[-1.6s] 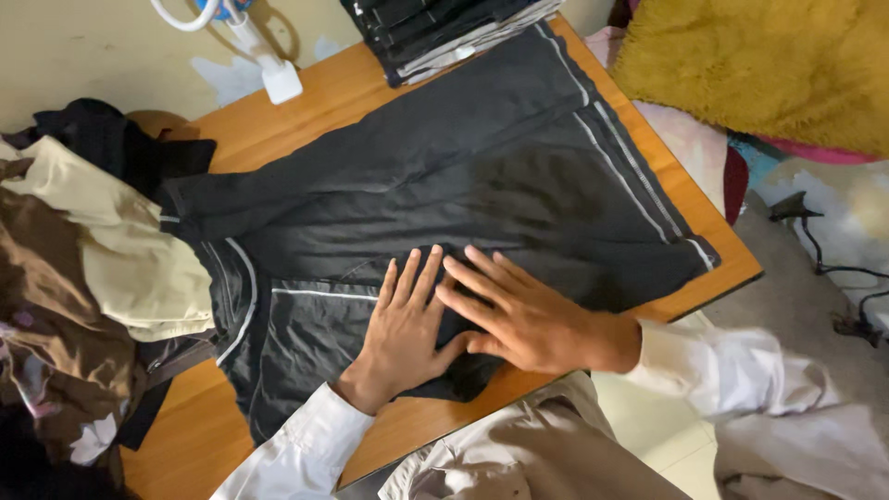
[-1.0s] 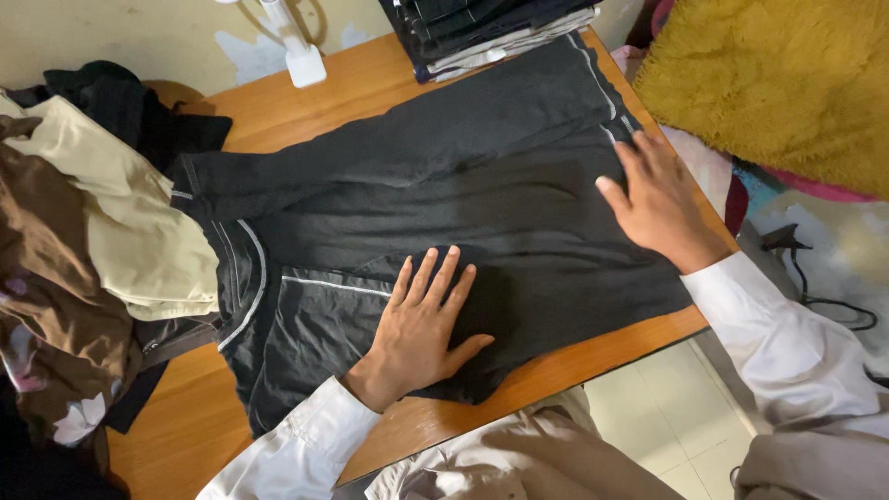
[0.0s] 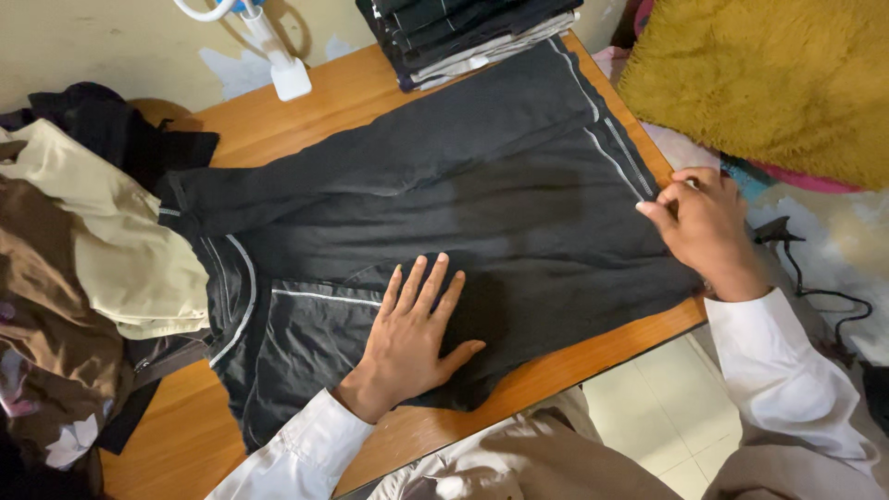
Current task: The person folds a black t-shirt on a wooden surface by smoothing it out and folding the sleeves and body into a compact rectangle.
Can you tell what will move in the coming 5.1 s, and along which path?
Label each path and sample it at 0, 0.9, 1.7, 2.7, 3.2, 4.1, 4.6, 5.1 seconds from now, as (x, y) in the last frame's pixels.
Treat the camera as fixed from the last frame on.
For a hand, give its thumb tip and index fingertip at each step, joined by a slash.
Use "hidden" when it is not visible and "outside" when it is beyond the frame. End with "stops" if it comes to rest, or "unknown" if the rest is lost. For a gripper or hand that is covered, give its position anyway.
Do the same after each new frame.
black t-shirt with white stitching: (456, 233) (459, 233) (451, 226) (432, 246) (432, 247) (421, 218) (424, 194) (423, 193)
left hand: (479, 346)/(458, 273) (480, 344)/(458, 273) (479, 349)/(457, 277) (362, 444)/(365, 432) (347, 436)/(355, 404) (248, 392)/(250, 390) (256, 260)/(240, 249) (209, 271)/(190, 264)
right hand: (645, 209)/(666, 207) (662, 231)/(691, 233) (674, 246)/(705, 230) (526, 367)/(490, 352) (446, 404)/(414, 383) (635, 252)/(620, 226) (602, 146)/(610, 128) (615, 121)/(630, 104)

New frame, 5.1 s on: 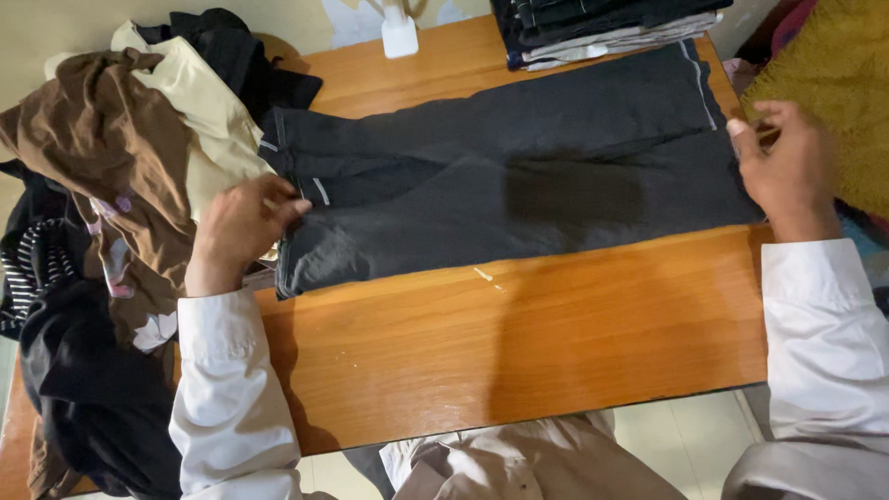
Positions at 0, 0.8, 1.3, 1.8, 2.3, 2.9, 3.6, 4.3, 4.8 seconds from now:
black t-shirt with white stitching: (514, 169) (523, 208) (510, 205) (516, 204) (516, 206) (521, 208) (530, 200) (526, 203) (527, 208)
left hand: (303, 204)/(287, 194) (455, 296)/(446, 249) (322, 269)/(309, 261) (314, 210)/(307, 206) (345, 241)/(344, 229) (382, 260)/(390, 244) (303, 169)/(301, 162) (454, 215)/(469, 196) (480, 203)/(472, 185)
right hand: (736, 131)/(758, 115) (560, 275)/(547, 215) (465, 209)/(465, 189) (469, 205)/(467, 195) (467, 205)/(469, 188) (466, 215)/(458, 195) (562, 146)/(577, 125) (530, 204)/(537, 195) (535, 209)/(543, 197)

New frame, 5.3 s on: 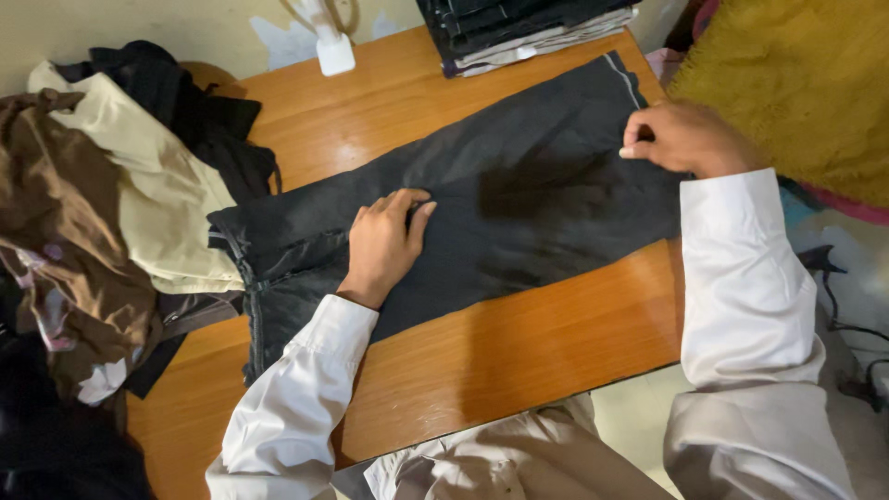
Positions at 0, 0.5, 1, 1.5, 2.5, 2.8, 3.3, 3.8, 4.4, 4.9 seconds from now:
left hand: (431, 206)/(423, 197) (434, 209)/(428, 207) (420, 205)/(417, 186) (483, 258)/(471, 203) (405, 334)/(376, 275) (328, 361)/(279, 312) (313, 245)/(309, 230) (330, 239)/(314, 242) stops
right hand: (620, 156)/(629, 141) (661, 142)/(666, 139) (656, 127)/(656, 121) (476, 206)/(471, 164) (606, 185)/(627, 133) (605, 184)/(630, 135) (420, 237)/(411, 185) (413, 257)/(401, 206) stops

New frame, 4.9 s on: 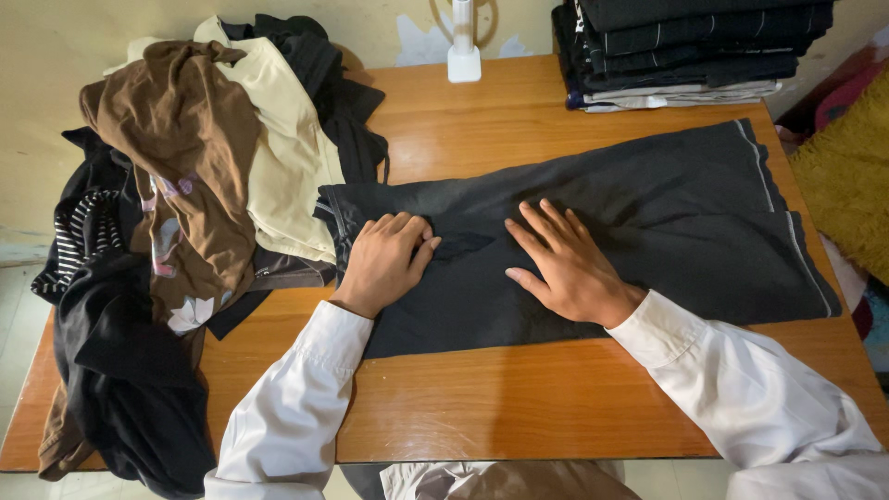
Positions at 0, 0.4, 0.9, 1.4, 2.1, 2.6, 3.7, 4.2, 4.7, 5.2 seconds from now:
black t-shirt with white stitching: (569, 246) (570, 246) (569, 247) (570, 243) (565, 250) (566, 250) (593, 240) stops
left hand: (435, 241)/(424, 239) (436, 242)/(424, 239) (432, 239)/(421, 237) (361, 207)/(330, 189) (367, 262)/(371, 212) (365, 298)/(373, 239) (519, 230)/(508, 204) (502, 329)/(502, 321) (424, 174)/(425, 161) (426, 169)/(419, 163)
right hand: (510, 276)/(511, 224) (510, 277)/(511, 225) (510, 276)/(511, 225) (511, 274)/(511, 222) (507, 270)/(508, 219) (460, 267)/(468, 207) (509, 150)/(485, 169) (503, 167)/(519, 146) (474, 353)/(452, 311) (547, 328)/(531, 310)

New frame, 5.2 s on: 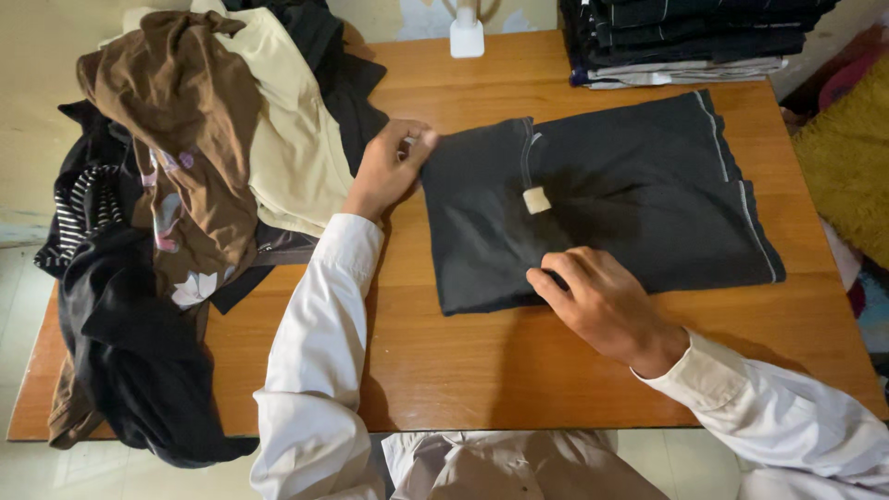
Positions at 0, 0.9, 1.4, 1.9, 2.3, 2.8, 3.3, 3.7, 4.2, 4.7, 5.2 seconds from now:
left hand: (431, 141)/(424, 136) (502, 267)/(487, 209) (505, 277)/(483, 217) (519, 337)/(536, 311) (490, 268)/(467, 206) (491, 267)/(475, 210) stops
right hand: (552, 295)/(537, 278) (518, 290)/(508, 246) (429, 205)/(412, 168) (477, 117)/(473, 85) (481, 261)/(479, 200) (510, 256)/(513, 194) (528, 221)/(544, 177) (525, 223)/(540, 177) (523, 224)/(525, 191) (520, 228)/(519, 208) (527, 220)/(524, 199)

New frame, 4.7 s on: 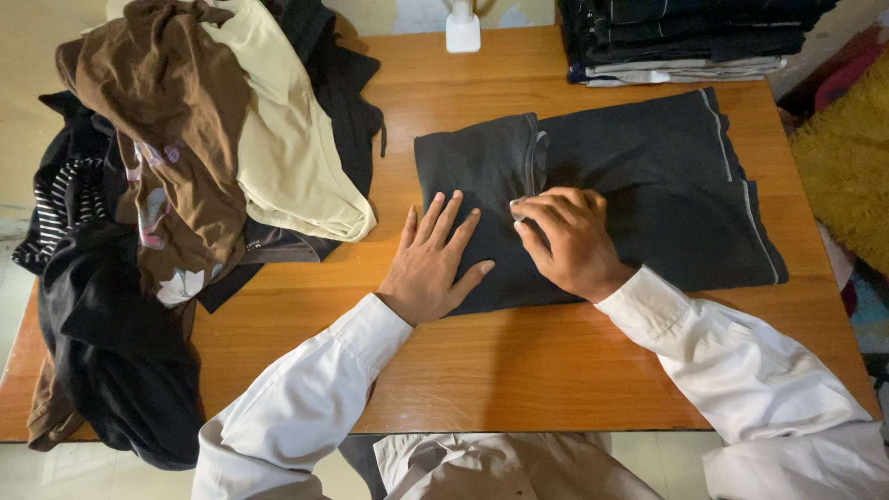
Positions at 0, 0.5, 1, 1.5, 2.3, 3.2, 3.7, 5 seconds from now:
left hand: (488, 268)/(473, 211) (488, 265)/(479, 210) (507, 249)/(514, 226) (508, 249)/(516, 212) (510, 256)/(517, 221) (433, 192)/(402, 171) (454, 223)/(430, 154) (414, 141)/(398, 122)
right hand: (518, 230)/(517, 209) (525, 222)/(523, 201) (534, 218)/(530, 200) (532, 220)/(528, 204) (531, 220)/(526, 204) (515, 232)/(518, 193) stops

